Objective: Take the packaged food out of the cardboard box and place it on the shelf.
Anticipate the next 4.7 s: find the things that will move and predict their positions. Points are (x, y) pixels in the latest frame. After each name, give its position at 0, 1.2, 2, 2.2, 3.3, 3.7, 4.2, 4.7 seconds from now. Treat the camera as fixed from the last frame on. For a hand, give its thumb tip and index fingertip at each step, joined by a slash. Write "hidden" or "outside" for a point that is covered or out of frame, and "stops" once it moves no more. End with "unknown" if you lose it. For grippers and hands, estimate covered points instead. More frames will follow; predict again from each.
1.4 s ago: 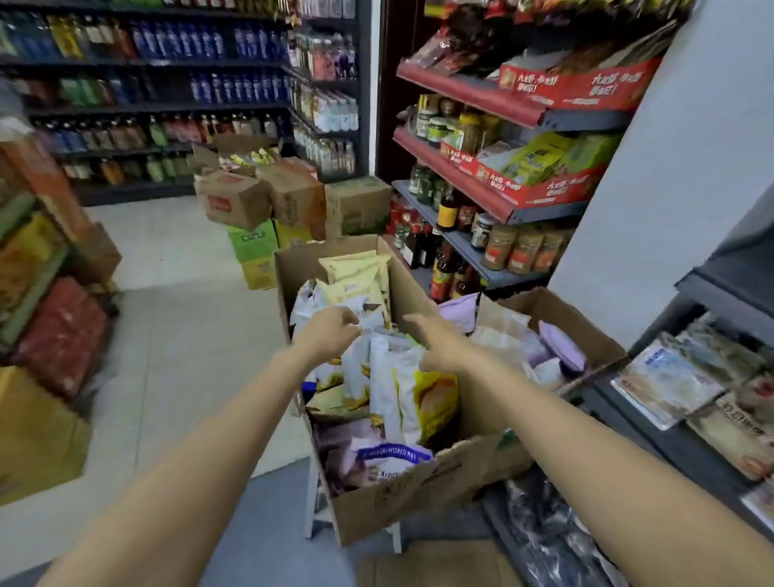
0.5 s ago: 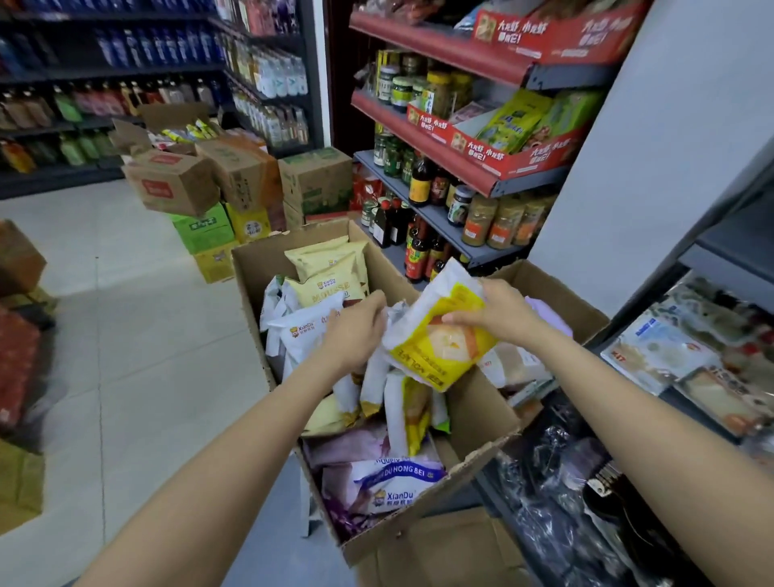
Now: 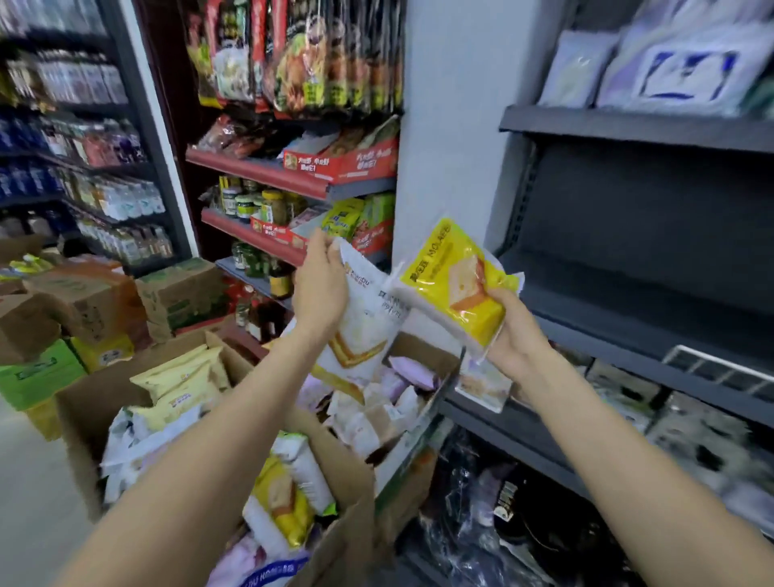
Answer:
yellow Molafei toast packet: (457, 286) outside outside outside outside outside stops
white pineapple toast packet: (360, 321) outside outside outside outside outside outside outside
left hand: (331, 239)/(335, 253) outside outside outside outside outside outside (668, 393)/(657, 387)
right hand: (478, 290)/(463, 282) outside outside outside outside outside outside (751, 399)/(711, 392)

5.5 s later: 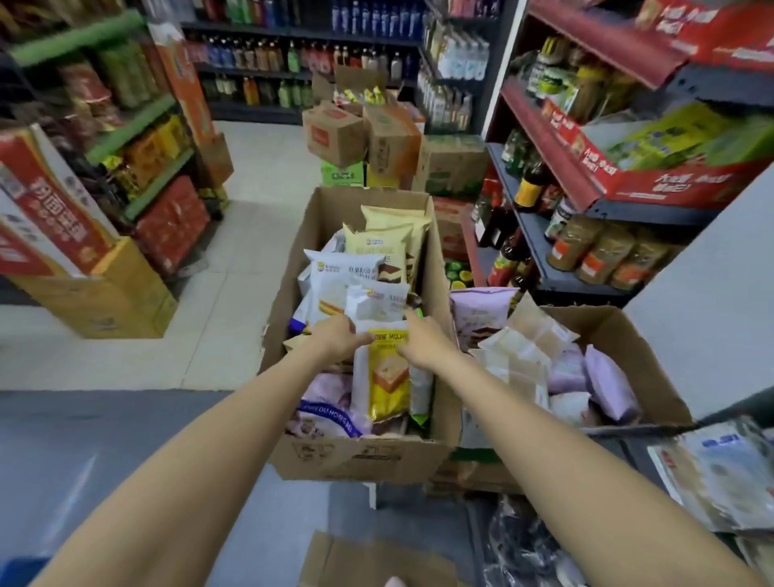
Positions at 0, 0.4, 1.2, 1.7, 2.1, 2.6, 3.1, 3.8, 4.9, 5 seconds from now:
yellow Molafei toast packet: (385, 372) (378, 319) (470, 307) outside hidden hidden hidden hidden hidden hidden
white pineapple toast packet: (376, 304) (382, 297) (394, 285) outside hidden hidden hidden hidden hidden hidden
left hand: (374, 333)/(350, 350) (371, 289)/(359, 301) (384, 291)/(376, 278) outside unknown
right hand: (396, 345)/(398, 308) (375, 321)/(423, 276) (473, 279)/(495, 283) unknown

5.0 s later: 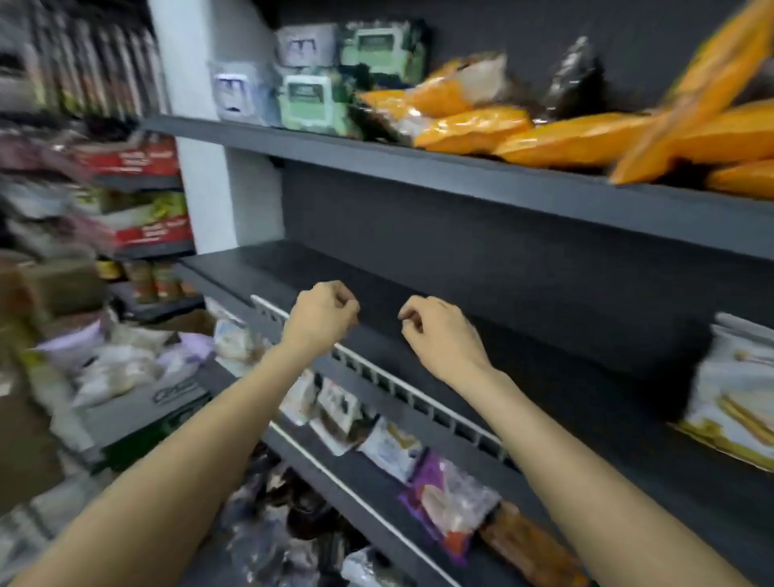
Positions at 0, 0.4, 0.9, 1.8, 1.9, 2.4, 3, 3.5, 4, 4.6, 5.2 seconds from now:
white pineapple toast packet: outside outside outside outside outside outside (26, 286) (349, 315) (734, 381) (761, 408) (766, 407)
cream mousse bread packet: outside outside outside outside outside outside (68, 235) (334, 223) (569, 308) (651, 333) (664, 341)
left hand: (350, 304)/(355, 314) outside outside outside outside outside (28, 252)/(52, 257) (350, 244)/(364, 277) (564, 299)/(597, 285) (627, 323)/(665, 309) (627, 342)/(642, 325)
right hand: (407, 314)/(401, 314) (35, 334)/(39, 342) outside outside outside outside (82, 252)/(90, 261) (374, 303)/(393, 288) (752, 358)/outside outside (709, 408)/(750, 332)

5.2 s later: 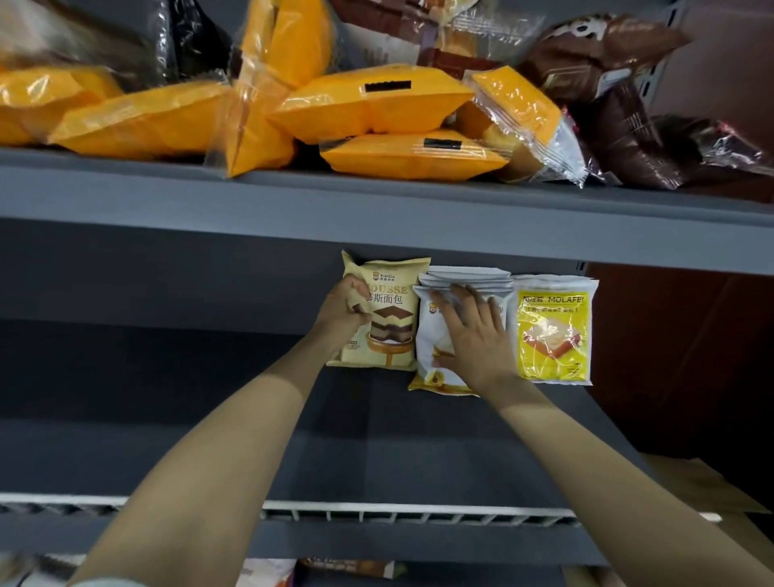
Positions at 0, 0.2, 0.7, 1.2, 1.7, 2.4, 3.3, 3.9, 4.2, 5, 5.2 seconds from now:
cream mousse bread packet: (382, 312) (387, 309) (386, 311) (335, 302) stops
cream mousse bread packet: hidden hidden hidden hidden hidden hidden hidden outside outside (310, 309) (325, 319)
cream mousse bread packet: hidden hidden hidden hidden hidden hidden hidden outside (6, 344) (390, 307) (396, 315)
left hand: (365, 317)/(369, 299) (365, 321)/(372, 300) (350, 305)/(350, 296) outside unknown
right hand: (431, 352)/(436, 282) (435, 349)/(430, 283) (408, 335)/(406, 289) outside unknown

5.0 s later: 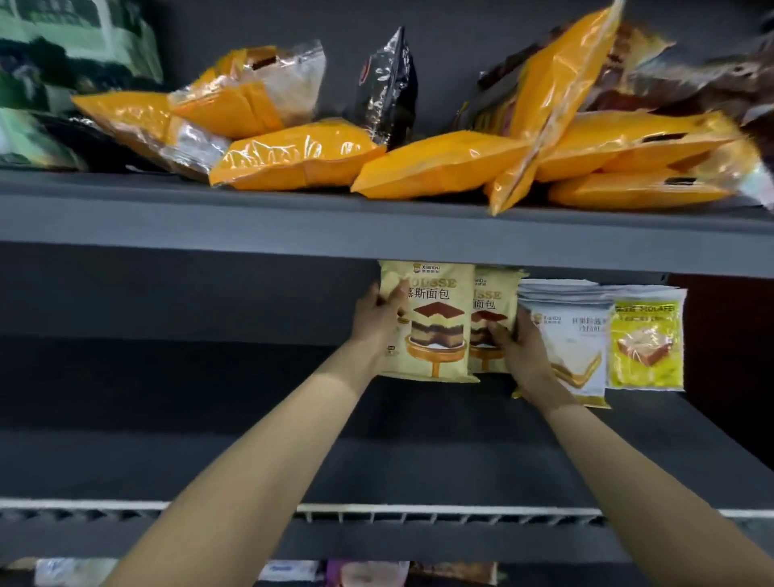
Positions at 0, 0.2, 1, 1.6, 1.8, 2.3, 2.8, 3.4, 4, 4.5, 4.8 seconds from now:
cream mousse bread packet: (427, 322) (442, 331) (497, 365) stops
cream mousse bread packet: (490, 318) (496, 326) (490, 284) stops
left hand: (405, 277)/(405, 282) (418, 295)/(418, 304) (485, 350)/(457, 328) (355, 354)/(355, 339) (118, 421)/(141, 426) unknown
right hand: (491, 322)/(495, 308) (508, 342)/(519, 288) (497, 344)/(520, 289) (397, 357)/(380, 338) (189, 431)/(168, 428) unknown

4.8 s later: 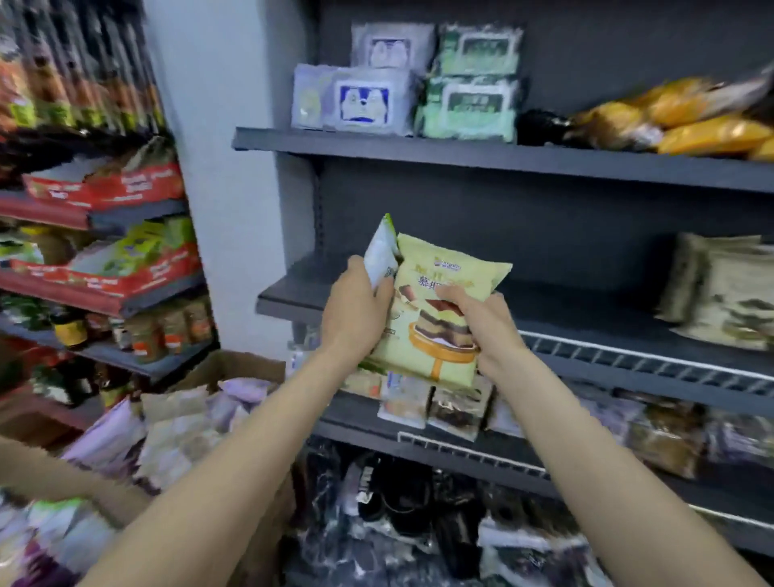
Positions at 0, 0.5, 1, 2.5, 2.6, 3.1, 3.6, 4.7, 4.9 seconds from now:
cream mousse bread packet: (438, 312) (770, 289) outside outside outside hidden hidden hidden hidden
white-green chocolate bread packet: (382, 254) (678, 254) (664, 269) (638, 261) (650, 255) hidden hidden hidden hidden
left hand: (385, 271)/(369, 275) (675, 238)/(653, 241) (661, 246)/(637, 242) (601, 246)/(584, 240) (593, 246)/(583, 248) (309, 323)/(309, 326) outside outside outside
right hand: (435, 289)/(449, 289) (755, 276)/(768, 271) (762, 300)/outside (675, 245)/(675, 230) (651, 246)/(643, 231) (368, 319)/(354, 309) outside outside outside

